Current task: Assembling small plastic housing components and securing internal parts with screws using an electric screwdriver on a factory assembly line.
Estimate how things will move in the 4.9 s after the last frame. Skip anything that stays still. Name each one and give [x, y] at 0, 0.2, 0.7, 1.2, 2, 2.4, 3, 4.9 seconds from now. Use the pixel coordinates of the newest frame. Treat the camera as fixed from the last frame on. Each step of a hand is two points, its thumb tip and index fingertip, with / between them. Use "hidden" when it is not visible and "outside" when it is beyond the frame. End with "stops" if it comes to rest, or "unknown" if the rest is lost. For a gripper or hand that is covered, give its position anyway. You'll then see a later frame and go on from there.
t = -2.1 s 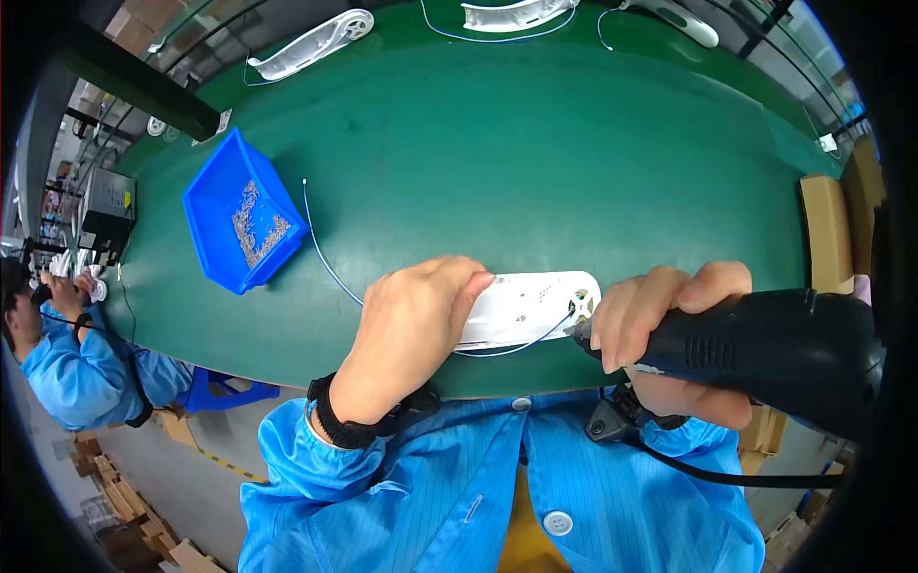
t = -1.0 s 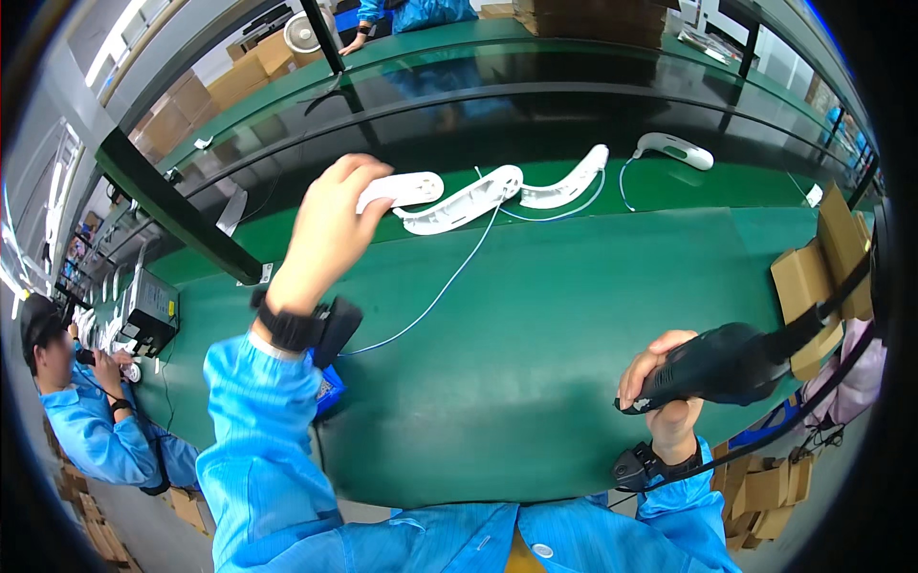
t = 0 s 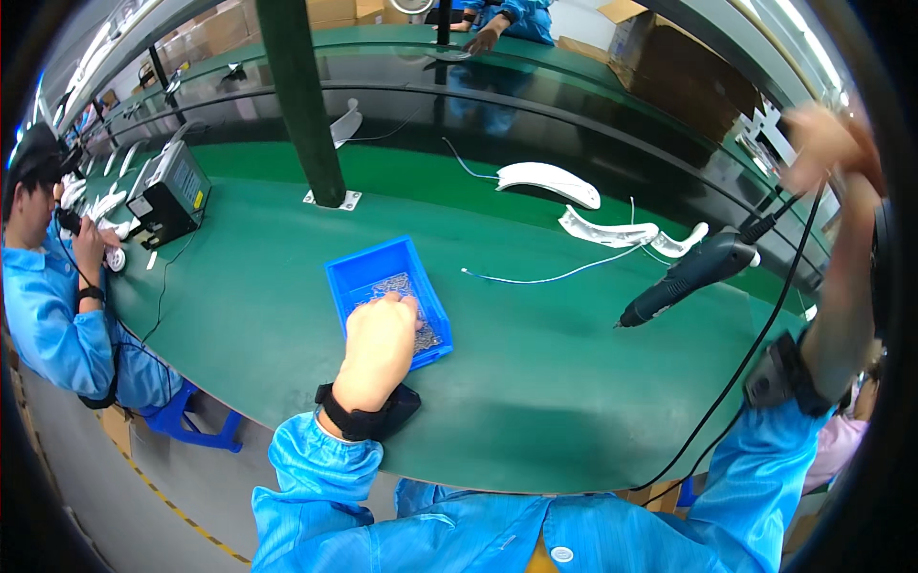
black electric screwdriver: [693, 275] [693, 275] [693, 275] [693, 275] [693, 275] [693, 275] [701, 295] [709, 353]
white plastic housing with wire: [346, 125] [346, 125] [346, 125] [386, 125] [535, 267] [565, 396] [590, 413] [569, 407]
left hand: [414, 324]/[404, 322] [421, 318]/[411, 315] [425, 315]/[410, 310] [438, 315]/[424, 310] [419, 299]/[410, 295] [490, 354]/[487, 350] [555, 389]/[557, 386] [569, 405]/[573, 401]

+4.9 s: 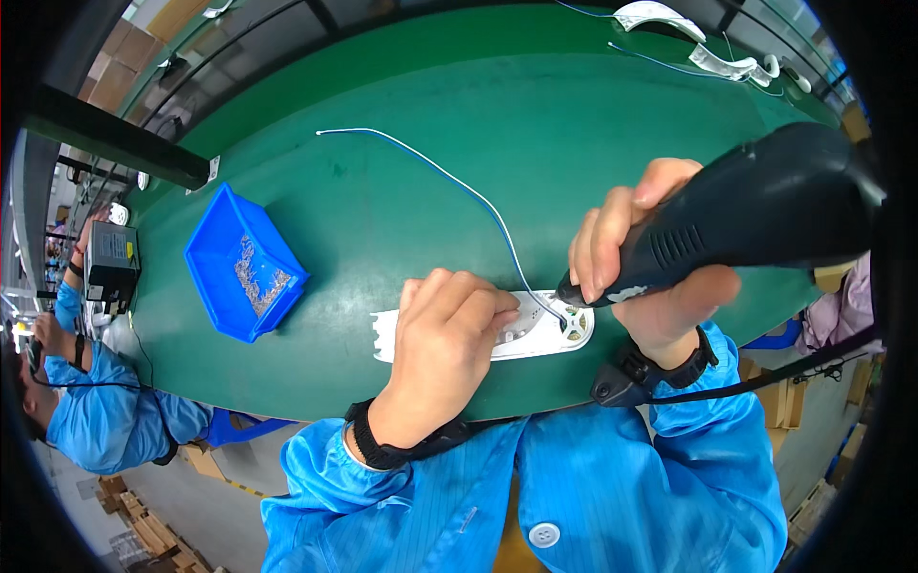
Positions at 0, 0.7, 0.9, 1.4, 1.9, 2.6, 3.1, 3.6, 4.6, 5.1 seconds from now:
black electric screwdriver: [724, 218] [765, 313] [746, 368] [660, 355] [598, 337] [539, 372] [472, 344] [541, 301] [567, 192] [608, 128]
white plastic housing with wire: [488, 328] [473, 333] [469, 331] [436, 324] [436, 324] [436, 324] [413, 296] [409, 297] [425, 257] [379, 13]
left hand: [501, 317]/[502, 311] [520, 332]/[519, 323] [515, 336]/[518, 320] [269, 263]/[258, 250] [261, 253]/[255, 250] [309, 276]/[303, 272] [466, 333]/[465, 322] [459, 326]/[450, 252] [442, 278]/[450, 226] [350, 25]/outside
right hand: [751, 293]/[627, 180] [799, 377]/[670, 195] [767, 415]/[651, 230] [731, 420]/[616, 222] [672, 419]/[572, 240] [579, 457]/[525, 284] [677, 434]/[547, 221] [665, 387]/[568, 215] [617, 281]/[540, 176] [589, 206]/[561, 135]

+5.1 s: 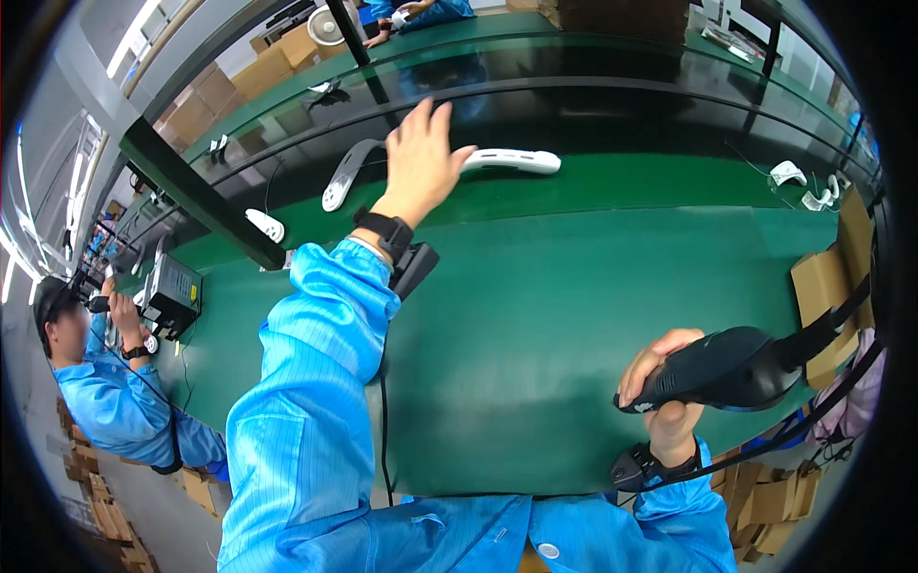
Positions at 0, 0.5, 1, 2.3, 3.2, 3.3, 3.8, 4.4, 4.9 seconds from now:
black electric screwdriver: [710, 372] [696, 375] [681, 357] [631, 318] [594, 330] [589, 365] [539, 429] [580, 402] [574, 378]
white plastic housing with wire: [349, 172] [369, 163] [412, 206] [449, 443] stops
left hand: [464, 154]/[443, 107] [365, 199]/[338, 175] [422, 246]/[402, 213] [320, 354]/[314, 339] [304, 342]/[295, 343] [333, 364]/[325, 365] [486, 450]/[476, 442] [466, 430]/[457, 427] [462, 427]/[451, 425]
right hand: [674, 426]/[661, 338] [650, 415]/[654, 342] [631, 396]/[638, 326] [569, 349]/[591, 289] [610, 354]/[569, 278] [636, 401]/[570, 287] [596, 486]/[525, 357] [634, 456]/[577, 317] [612, 423]/[550, 324]

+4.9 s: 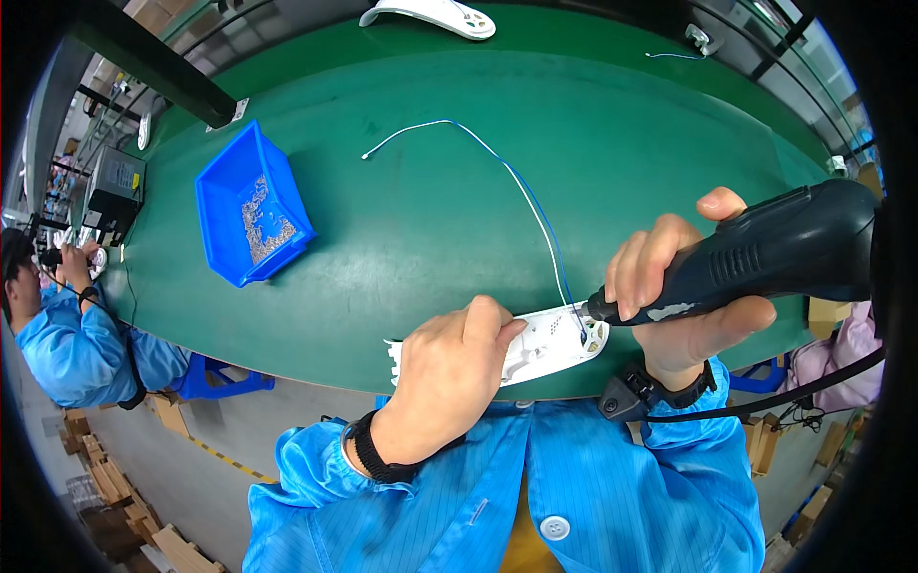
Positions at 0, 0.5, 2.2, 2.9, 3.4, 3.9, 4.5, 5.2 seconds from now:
black electric screwdriver: [739, 261] [736, 271] [733, 316] [718, 360] [734, 321] [748, 363] [743, 351] [737, 306]
white plastic housing with wire: [502, 350] [501, 344] [463, 332] [476, 324] [485, 321] [496, 321] [498, 325] [462, 237]
left hand: [504, 326]/[493, 324] [511, 324]/[498, 324] [280, 208]/[274, 207] [491, 335]/[499, 325] [519, 347]/[521, 335] [557, 378]/[565, 330] [541, 361]/[538, 292] [507, 281]/[514, 214]
right hand: [786, 330]/[699, 178] [750, 365]/[668, 213] [743, 420]/[696, 234] [677, 470]/[657, 289] [750, 431]/[705, 230] [776, 462]/[763, 277] [743, 440]/[721, 286] [764, 370]/[659, 272]

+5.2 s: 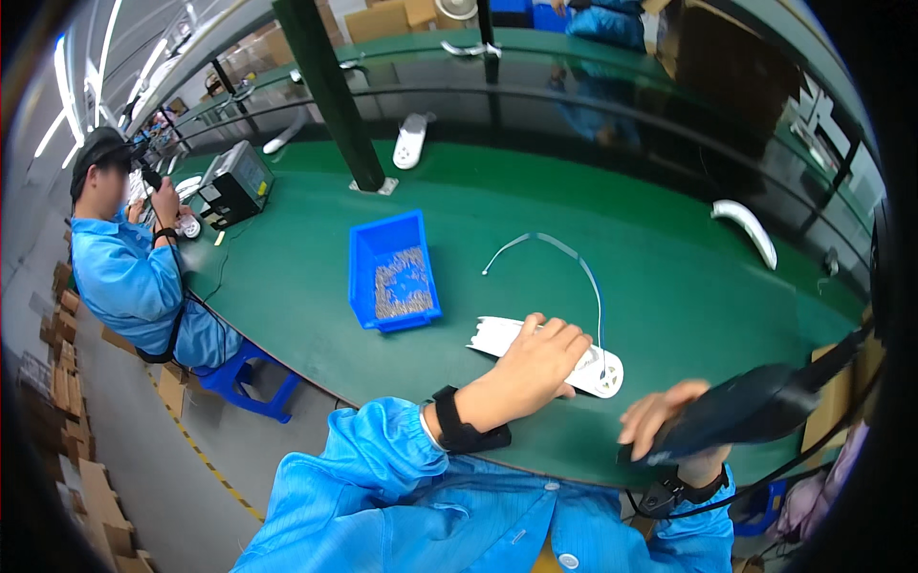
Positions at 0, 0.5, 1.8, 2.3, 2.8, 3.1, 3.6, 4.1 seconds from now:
black electric screwdriver: [724, 415] [680, 289] [680, 289] [680, 289] [680, 289] [680, 289] [732, 317] [738, 319]
white plastic housing with wire: [545, 354] [553, 309] [685, 197] stops
white plastic housing with wire: [412, 140] [412, 140] [471, 140] [522, 142] [530, 280] [544, 398] [555, 395] [555, 395]
left hand: [568, 393]/[589, 345] [414, 274]/[412, 256] [447, 307]/[444, 294] [440, 281]/[431, 277] [441, 302]/[433, 281] [431, 298]/[427, 293] [408, 274]/[407, 270] [413, 268]/[409, 265]
right hand: [731, 434]/[674, 380] [615, 333]/[598, 283] [483, 164]/[503, 134] [542, 174]/[547, 122] [611, 335]/[573, 266] [607, 431]/[571, 375] [678, 359]/[682, 293] [726, 337]/[694, 289]

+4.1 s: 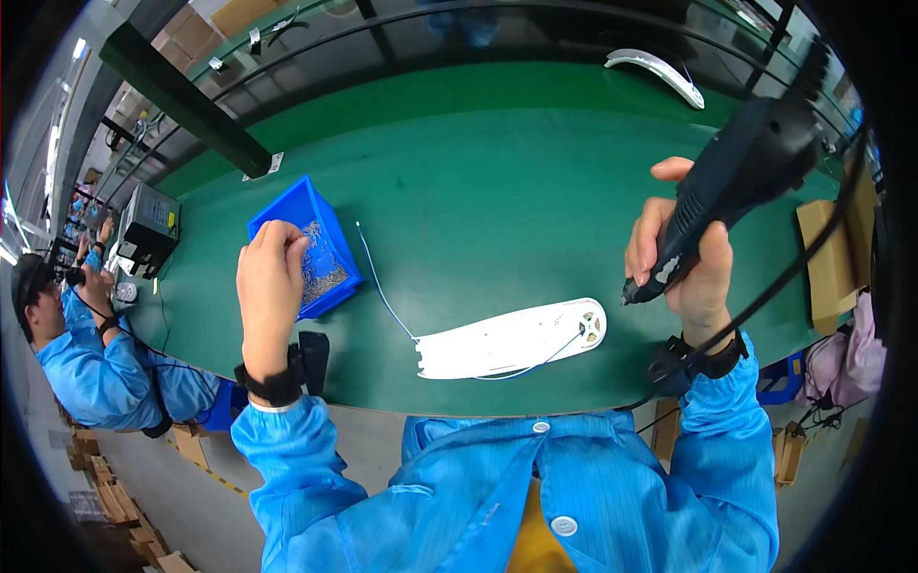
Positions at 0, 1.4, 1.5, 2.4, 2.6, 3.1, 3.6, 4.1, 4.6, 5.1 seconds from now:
black electric screwdriver: [717, 193] [735, 276] [732, 260] [715, 260] [731, 267] [722, 320] [722, 332] [712, 305] [713, 351] [730, 337]
left hand: [306, 243]/[300, 242] [535, 337]/[532, 331] [531, 335]/[528, 329] [526, 337]/[522, 331] [532, 337]/[527, 330] [541, 354]/[540, 347] [532, 351]/[535, 346] [508, 334]/[510, 328] [518, 335]/[511, 330] [548, 372]/[544, 362]
right hand: [717, 230]/[651, 167] [776, 322]/[686, 181] [772, 311]/[680, 179] [712, 303]/[630, 199] [744, 314]/[654, 182] [756, 401]/[682, 235] [724, 413]/[636, 264] [724, 372]/[635, 242] [676, 425]/[624, 298] [752, 419]/[692, 272]

